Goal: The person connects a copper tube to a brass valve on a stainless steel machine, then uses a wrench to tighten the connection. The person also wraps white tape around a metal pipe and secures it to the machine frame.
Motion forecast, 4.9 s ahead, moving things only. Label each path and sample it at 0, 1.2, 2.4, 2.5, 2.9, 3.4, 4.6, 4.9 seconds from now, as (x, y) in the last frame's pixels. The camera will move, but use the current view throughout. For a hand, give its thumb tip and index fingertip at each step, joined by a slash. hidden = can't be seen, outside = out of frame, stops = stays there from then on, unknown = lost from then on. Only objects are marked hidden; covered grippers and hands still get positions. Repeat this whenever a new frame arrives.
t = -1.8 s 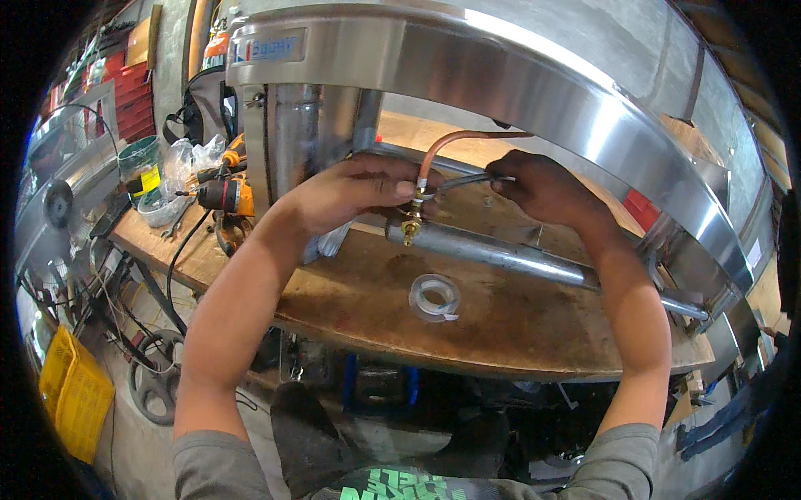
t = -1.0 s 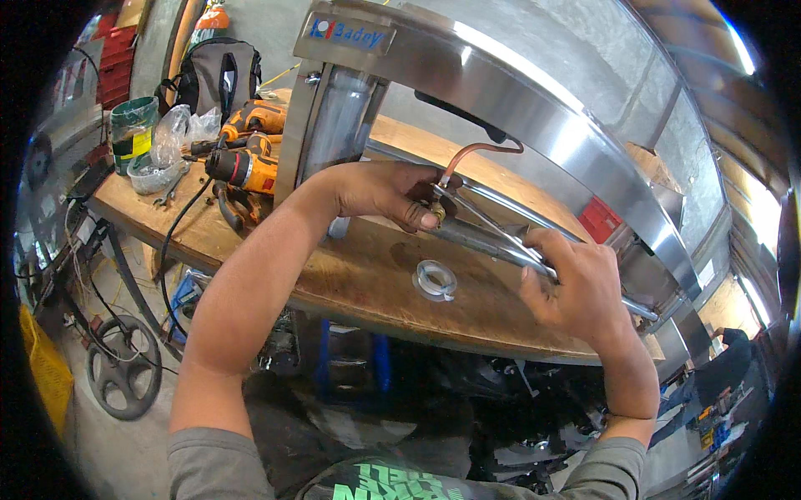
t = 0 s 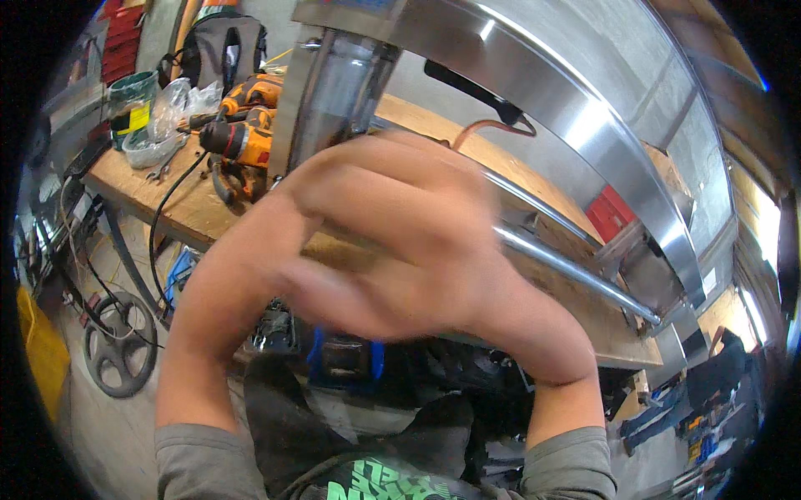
silver combination wrench: hidden (525, 211) (474, 163) (470, 161) (469, 161) (478, 179) (498, 209) (516, 214)
left hand: (453, 146)/(456, 172) (435, 137)/(442, 158) (432, 146)/(438, 151) (431, 146)/(437, 150) (432, 149)/(434, 151) (431, 150)/(433, 149) (407, 208)/(425, 170) (410, 208)/(426, 171)
right hand: (290, 279)/(330, 213) (574, 230)/(571, 215) (514, 159)/(501, 157) (507, 159)/(494, 161) (501, 160)/(502, 177) (512, 183)/(514, 189) (516, 248)/(529, 229) (518, 255)/(536, 206)

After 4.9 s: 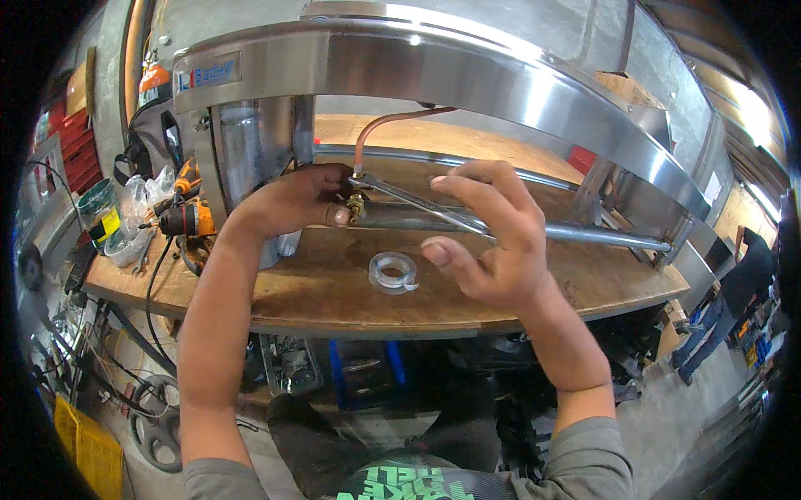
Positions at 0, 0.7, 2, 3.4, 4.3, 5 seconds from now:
silver combination wrench: (423, 204) (305, 204) (429, 185) (420, 196) (435, 198) (431, 196)
left hand: (349, 227)/(360, 185) (367, 216)/(376, 180) (355, 174)/(367, 164) (352, 185)/(361, 171) (352, 189)/(363, 173) (357, 226)/(370, 184)
right hand: (435, 245)/(448, 186) (193, 328)/(199, 279) (511, 211)/(503, 190) (480, 135)/(445, 153) (485, 219)/(495, 202) (467, 218)/(479, 200)

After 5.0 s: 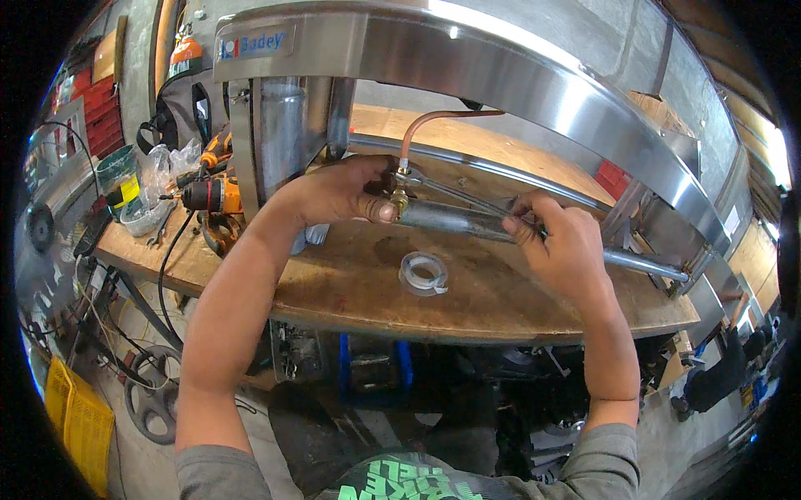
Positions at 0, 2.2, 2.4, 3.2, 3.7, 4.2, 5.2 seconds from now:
silver combination wrench: (473, 200) (382, 195) (487, 195) (459, 217) (467, 212) (449, 222) (428, 206)
left hand: (397, 222)/(409, 180) (389, 214)/(402, 163) (399, 219)/(411, 160) (396, 222)/(416, 160) (400, 224)/(416, 160) (400, 223)/(414, 160) (391, 222)/(414, 203)
right hand: (507, 227)/(520, 210) (303, 312)/(283, 279) (550, 239)/(540, 216) (523, 294)/(492, 283) (541, 298)/(507, 282) (479, 320)/(444, 298) (387, 341)/(361, 296)

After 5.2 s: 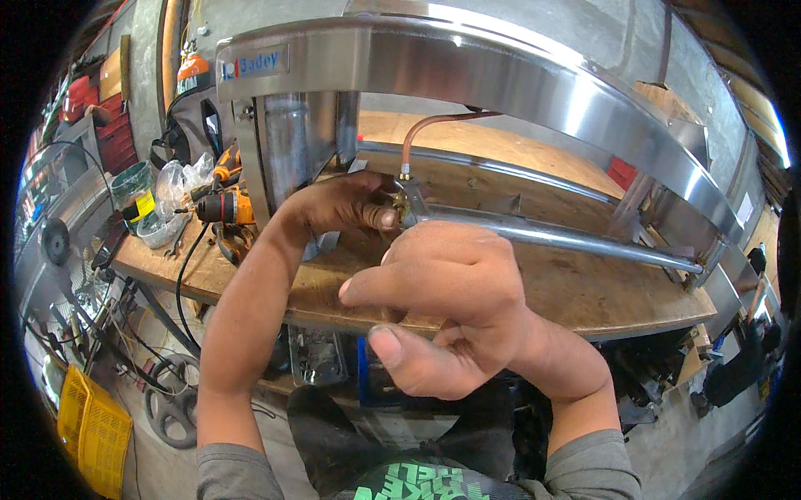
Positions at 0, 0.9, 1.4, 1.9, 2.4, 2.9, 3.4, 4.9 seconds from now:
silver combination wrench: (418, 210) (353, 211) (328, 214) (544, 314) (617, 299) (614, 275) (613, 270) (620, 284)
left hand: (395, 227)/(419, 207) (400, 262)/(418, 219) (368, 222)/(376, 187) (465, 286)/(488, 277) (561, 390)/(583, 369) (283, 384)/(279, 362) (417, 306)/(406, 256) (365, 263)/(362, 240)
right hand: (383, 338)/(358, 297) (221, 283)/(240, 257) (215, 291)/(222, 279) (556, 313)/(562, 296) (617, 316)/(623, 309) (624, 281)/(631, 269) (621, 274)/(627, 263) (630, 305)/(637, 284)

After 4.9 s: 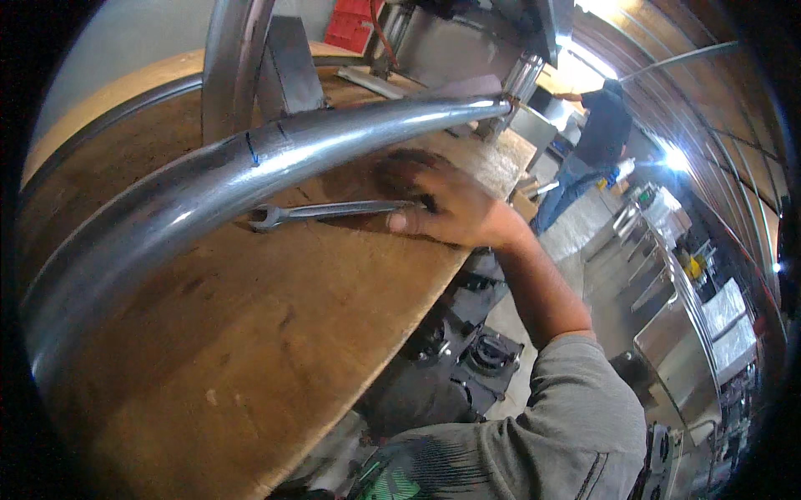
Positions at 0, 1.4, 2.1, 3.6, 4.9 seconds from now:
silver combination wrench: (344, 209) hidden (405, 209) stops
roll of white thread seal tape: hidden (543, 196) (579, 152) (543, 96) (547, 98)
left hand: (72, 387)/(53, 360) (542, 247)/(511, 205) (531, 183)/(550, 148) (476, 87)/(458, 87) (481, 77)/(456, 83)
right hand: (390, 232)/(392, 176) (518, 249)/(516, 201) (514, 173)/(513, 152) (505, 91)/(490, 80) (500, 86)/(492, 80)

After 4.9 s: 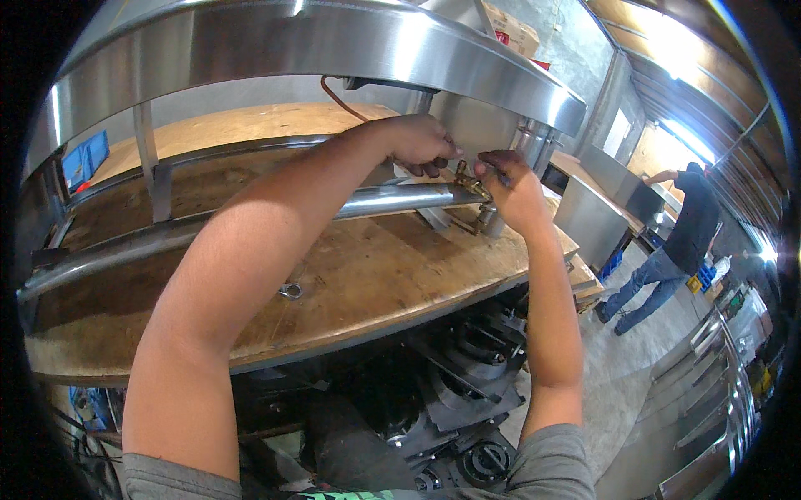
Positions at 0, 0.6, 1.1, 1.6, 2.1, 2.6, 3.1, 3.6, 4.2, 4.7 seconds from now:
roll of white thread seal tape: (497, 175) (495, 175) (497, 172) (492, 173) (502, 171) (498, 172) (493, 172) (475, 169) (458, 164) (448, 166)
left hand: (463, 156)/(440, 164) (457, 158)/(436, 162) (453, 160)/(435, 161) (459, 166)/(446, 169) (458, 160)/(449, 162) (452, 173)/(456, 169) (454, 170)/(458, 153) (448, 168)/(452, 163) (453, 152)/(449, 169) (448, 161)/(449, 166)
right hand: (482, 164)/(485, 157) (488, 179)/(491, 160) (486, 171)/(494, 155) (488, 175)/(494, 160) (491, 170)/(497, 161) (486, 174)/(493, 168) (485, 175)/(490, 167) (470, 175)/(475, 170) (443, 177)/(464, 159) (478, 165)/(470, 156)

